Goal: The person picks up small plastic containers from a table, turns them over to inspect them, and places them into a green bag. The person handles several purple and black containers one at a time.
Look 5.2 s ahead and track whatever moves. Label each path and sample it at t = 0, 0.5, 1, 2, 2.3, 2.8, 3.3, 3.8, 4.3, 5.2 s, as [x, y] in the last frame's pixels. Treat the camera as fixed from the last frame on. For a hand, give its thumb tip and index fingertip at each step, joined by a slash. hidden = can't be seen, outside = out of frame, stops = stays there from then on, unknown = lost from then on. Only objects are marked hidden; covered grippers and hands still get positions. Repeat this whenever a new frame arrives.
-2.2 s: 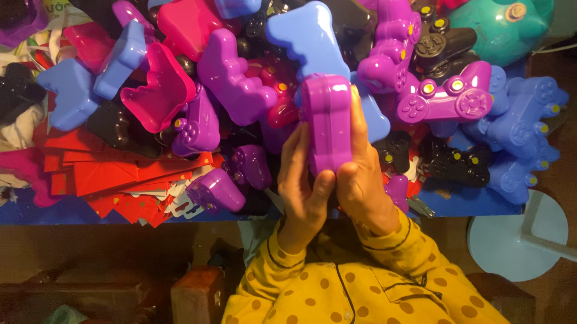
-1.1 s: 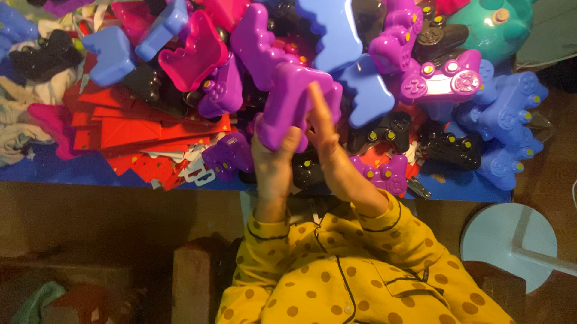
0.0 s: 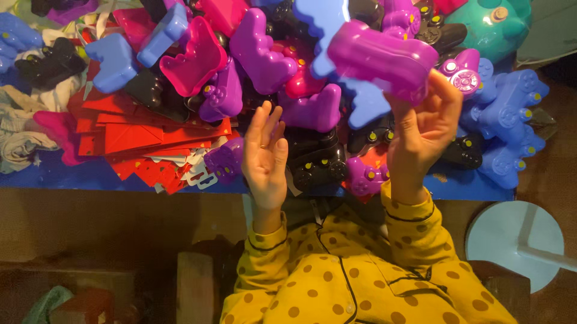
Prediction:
purple toy controller: [382, 59] [383, 43] [371, 67] stops
black toy controller: [313, 144] [313, 144] [313, 144] [298, 141] [294, 140] [313, 122] [287, 132] [302, 135] [305, 137] [315, 135]
left hand: [284, 140]/[260, 108] [284, 138]/[280, 118] [288, 147]/[289, 134] [282, 160]/[275, 147] [278, 158]/[270, 143] [285, 151]/[280, 135] [304, 166]/[271, 123] [298, 171]/[287, 130] [308, 171]/[290, 128] [319, 169]/[293, 131]
right hand: [398, 102]/[429, 78] [380, 86]/[399, 57] [370, 101]/[397, 64] [302, 156]/[287, 135] [312, 149]/[292, 130] [331, 150]/[348, 116] [307, 167]/[311, 136] [317, 173]/[326, 127] [319, 174]/[325, 129] [324, 167]/[338, 128]

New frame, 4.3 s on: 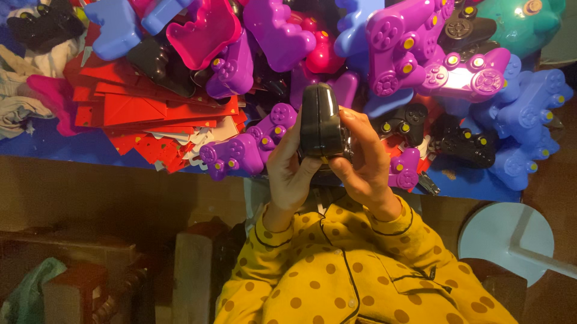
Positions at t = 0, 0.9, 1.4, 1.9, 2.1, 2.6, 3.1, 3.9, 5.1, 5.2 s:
black toy controller: [322, 121] [331, 120] [297, 134] [322, 145] [317, 150] [315, 152] [301, 147] [304, 140] hidden hidden
small purple toy controller: [274, 126] [274, 126] [274, 126] [274, 126] [274, 126] [274, 126] [274, 126] [274, 126] [274, 126] [236, 140]
left hand: [320, 158]/[304, 111] [333, 157]/[309, 114] [298, 155]/[284, 116] [292, 171]/[265, 115] [299, 178]/[282, 137] [298, 180]/[282, 149] [276, 173]/[260, 140] [267, 139]/[250, 111] [220, 144]/[219, 136] [222, 144]/[221, 136]
right hand: [333, 161]/[344, 114] [336, 155]/[354, 115] [325, 165]/[339, 114] [336, 161]/[357, 118] [333, 164]/[350, 129] [332, 162]/[349, 136] [323, 165]/[341, 110] [324, 166]/[366, 127] [293, 152]/[281, 125] [287, 149]/[273, 120]

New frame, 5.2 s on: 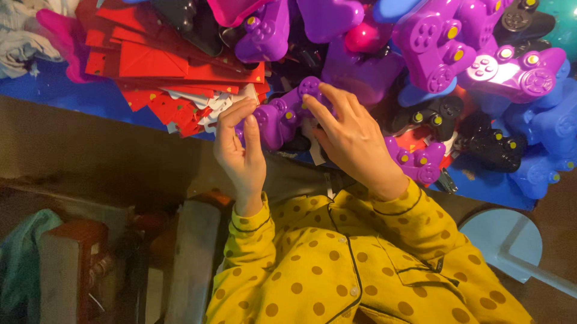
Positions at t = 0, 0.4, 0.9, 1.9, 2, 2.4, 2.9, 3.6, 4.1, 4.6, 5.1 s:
purple toy controller: [433, 45] [433, 45] [433, 45] [433, 45] [433, 45] [433, 45] [433, 45] [348, 98] [392, 99] stops
small purple toy controller: [296, 106] [295, 101] [342, 67] [295, 128] [290, 131] [289, 139] [279, 145] [279, 144] [290, 143] [287, 144] [285, 143]
purple toy controller: [362, 74] [362, 74] [362, 74] [362, 74] [362, 74] [344, 73] [301, 115] [298, 113] [314, 113] stops
black controller shell: hidden hidden hidden hidden hidden hidden hidden [374, 67] [374, 67] [397, 36] [448, 1]
glossy purple toy controller: [516, 72] [516, 72] [516, 72] [516, 72] [516, 72] [516, 72] [516, 72] [516, 72] [516, 72] [516, 72] [539, 78]
blue controller shell: [424, 94] [424, 94] [424, 94] [424, 94] [424, 94] [424, 94] [424, 94] [424, 94] [426, 48] [421, 58] hidden
left hand: [251, 116]/[251, 107] [250, 109]/[247, 100] [291, 127]/[289, 124] [288, 134]/[251, 97] [279, 137]/[255, 101] [291, 138]/[266, 97] [292, 141]/[262, 104] [286, 132]/[282, 107] [306, 133]/[264, 94] [303, 134]/[263, 95] [309, 129]/[293, 109]
right hand: [315, 130]/[308, 97] [319, 115]/[307, 89] [373, 91]/[388, 59] [337, 134]/[353, 94] [346, 116]/[358, 71] [354, 105]/[347, 67] [311, 149]/[320, 105] [373, 118]/[376, 98] [390, 77]/[386, 52] [401, 61]/[421, 28] [460, 14]/outside

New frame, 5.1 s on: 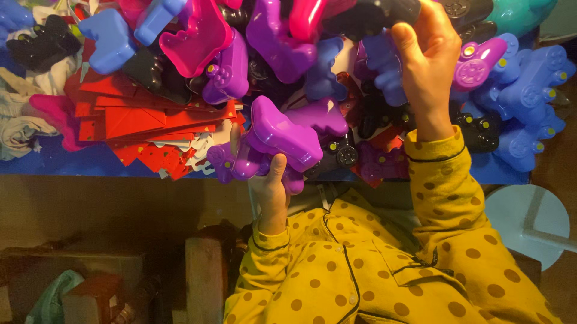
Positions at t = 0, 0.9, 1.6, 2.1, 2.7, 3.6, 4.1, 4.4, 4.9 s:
small purple toy controller: [265, 167] [254, 150] [274, 97] [261, 106] [263, 117] stops
purple toy controller: [285, 133] [269, 107] [270, 47] [275, 34] stops
black controller shell: [370, 16] [363, 5] [318, 12] stops
small blue toy controller: [386, 65] [386, 65] [393, 60] [329, 134] [328, 125] stops
purple controller front shell: hidden hidden hidden [387, 63] [386, 53] [444, 59] [318, 114] [210, 49] [123, 25]
glossy purple toy controller: [476, 63] [432, 74] stops
left hand: [283, 150]/[270, 133] [273, 128]/[215, 107] [302, 97]/[239, 73] [282, 131]/[270, 110] [331, 131]/[302, 105] [367, 166]/[358, 130] [333, 148]/[288, 106] [233, 89]/[187, 35] outside
right hand: [392, 21]/[402, 4] [386, 19]/outside [389, 93]/[400, 68] [351, 130]/[344, 115] [374, 86]/[371, 81] [492, 59]/[501, 32] [367, 110]/[356, 98] [229, 76]/outside [148, 30]/outside

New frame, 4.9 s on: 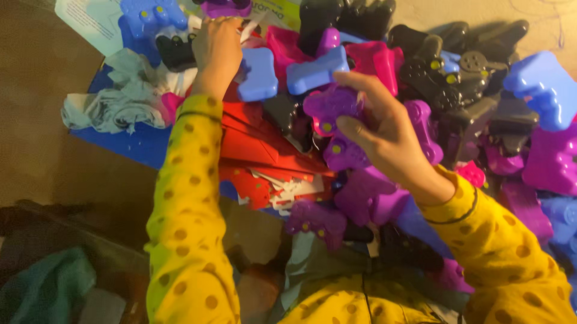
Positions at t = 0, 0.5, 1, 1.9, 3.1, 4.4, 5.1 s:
purple controller front shell: [338, 126] [373, 161] [466, 211] [505, 286] [492, 282] [508, 256] [524, 270]
purple controller back shell: [225, 8] [225, 8] [251, 12] [464, 127] [458, 235] [460, 224] [481, 246]
red and white ribbon: hidden [246, 37] [250, 35] [432, 152] [428, 191] stops
left hand: [241, 29]/[241, 21] [238, 19]/[238, 15] [259, 17]/[258, 9] [483, 103]/[487, 94] [450, 241]/[455, 195] [458, 236]/[447, 190] [474, 269]/[479, 221]
right hand: [340, 126]/[337, 79] [380, 160]/[378, 119] [480, 208]/[489, 166] [517, 276]/[522, 238] [446, 269]/[474, 253] [489, 267]/outside [541, 292]/[509, 215]

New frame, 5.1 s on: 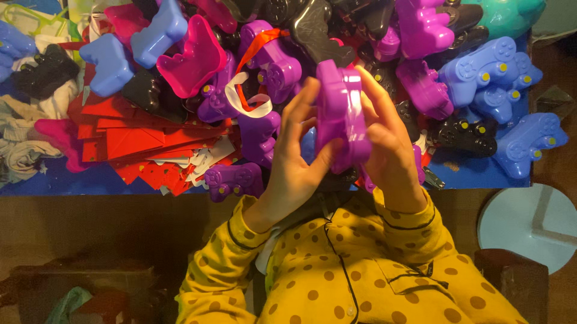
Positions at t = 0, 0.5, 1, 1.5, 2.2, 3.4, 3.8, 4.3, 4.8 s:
purple controller front shell: [352, 117] [351, 119] [353, 116] [368, 122] [355, 140] [307, 154] [311, 153] [391, 90] [430, 71]
purple controller back shell: [330, 115] [328, 118] [333, 115] [347, 122] [335, 137] [305, 168] [311, 166] [385, 97] [425, 59]
left hand: [339, 141]/[309, 89] [338, 143]/[306, 77] [344, 157]/[316, 95] [317, 156]/[324, 91] [345, 189]/[321, 113] [285, 201]/[245, 127] [300, 188]/[268, 152] [342, 157]/[314, 121] [349, 150]/[340, 123]
right hand: [374, 132]/[358, 72] [358, 144]/[365, 79] [353, 151]/[368, 95] [406, 155]/[386, 87] [421, 208]/[381, 124] [344, 166]/[343, 128] [339, 169]/[349, 140] [410, 124]/[435, 101] [458, 109]/[481, 91]

